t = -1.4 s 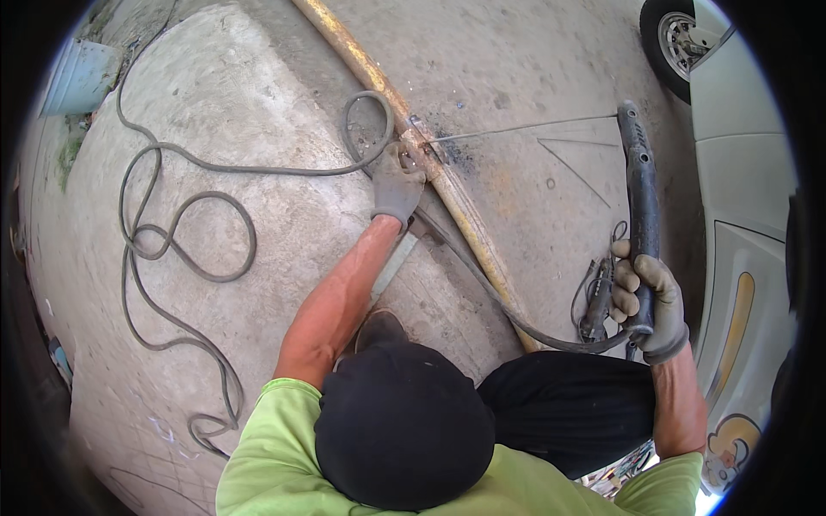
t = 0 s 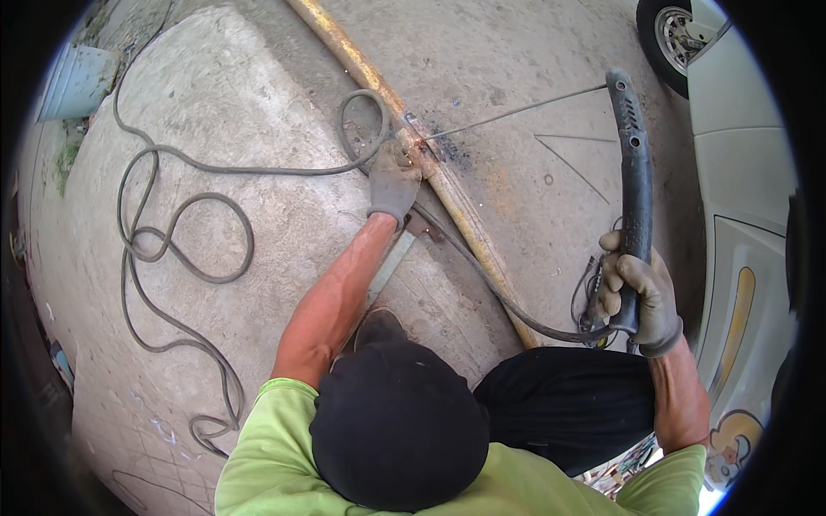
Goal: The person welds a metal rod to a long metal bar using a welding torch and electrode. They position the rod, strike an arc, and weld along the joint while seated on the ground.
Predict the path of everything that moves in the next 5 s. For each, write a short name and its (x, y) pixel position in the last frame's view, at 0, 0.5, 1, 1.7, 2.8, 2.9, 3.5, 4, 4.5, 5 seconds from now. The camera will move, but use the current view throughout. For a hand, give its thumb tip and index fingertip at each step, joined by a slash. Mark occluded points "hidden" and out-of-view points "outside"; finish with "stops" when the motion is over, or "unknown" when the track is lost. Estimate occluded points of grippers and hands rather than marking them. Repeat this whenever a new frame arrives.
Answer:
black welding electrode holder with electrode: (635, 196) (629, 193) (629, 192) (583, 189) (570, 204) stops
hammer with pale green handle: (392, 261) (392, 261) (392, 261) (392, 261) (392, 261) (392, 261) (392, 261) (387, 264) (386, 265) (346, 230)
left hand: (418, 169)/(400, 145) (413, 170)/(398, 146) (414, 171)/(398, 146) (412, 171)/(398, 146) (410, 171)/(397, 146) (411, 171)/(397, 147) (408, 199)/(397, 177) (367, 285)/(360, 266) (363, 296)/(356, 276) (320, 269)/(320, 236)
right hand: (620, 261)/(606, 241) (615, 258)/(601, 239) (615, 259)/(602, 238) (581, 204)/(564, 209) (424, 177)/(458, 157) stops

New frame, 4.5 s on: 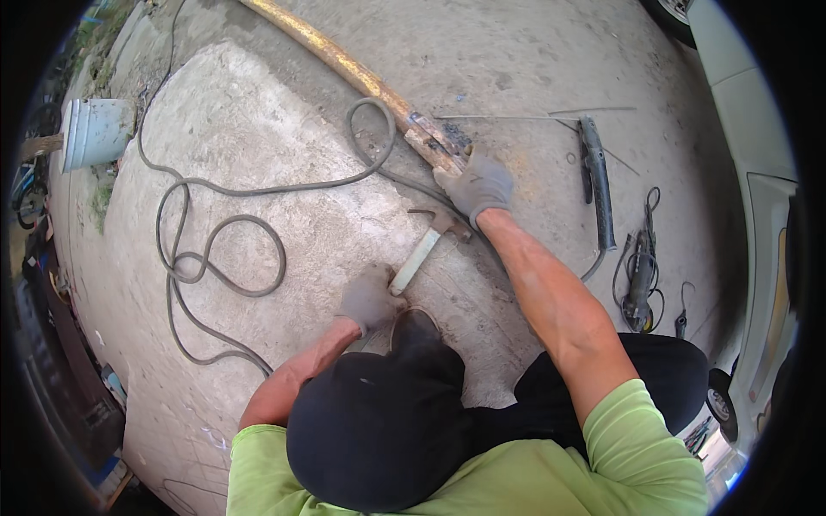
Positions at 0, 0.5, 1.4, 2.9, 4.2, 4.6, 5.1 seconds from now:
black welding electrode holder with electrode: (599, 181) (599, 181) (599, 181) (619, 174) (630, 186) (633, 193) (628, 187)
hammer with pale green handle: (412, 264) (366, 234) (371, 192) (380, 196) stops
left hand: (397, 297)/(389, 278) (351, 274)/(349, 242) (343, 225)/(353, 191) (349, 233)/(357, 196) stops
right hand: (440, 174)/(473, 153) (441, 174)/(470, 152) (439, 175)/(467, 155) (607, 198)/(602, 194) (620, 231)/(620, 221) (620, 232)/(618, 226) (622, 240)/(623, 227)

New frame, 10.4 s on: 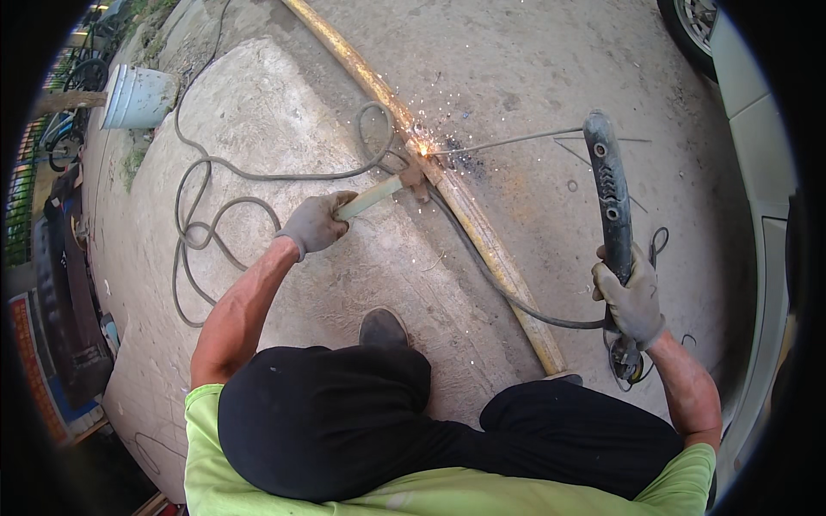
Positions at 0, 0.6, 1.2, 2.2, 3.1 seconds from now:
black welding electrode holder with electrode: (614, 212) (591, 234) (621, 226) (608, 212) (616, 218)

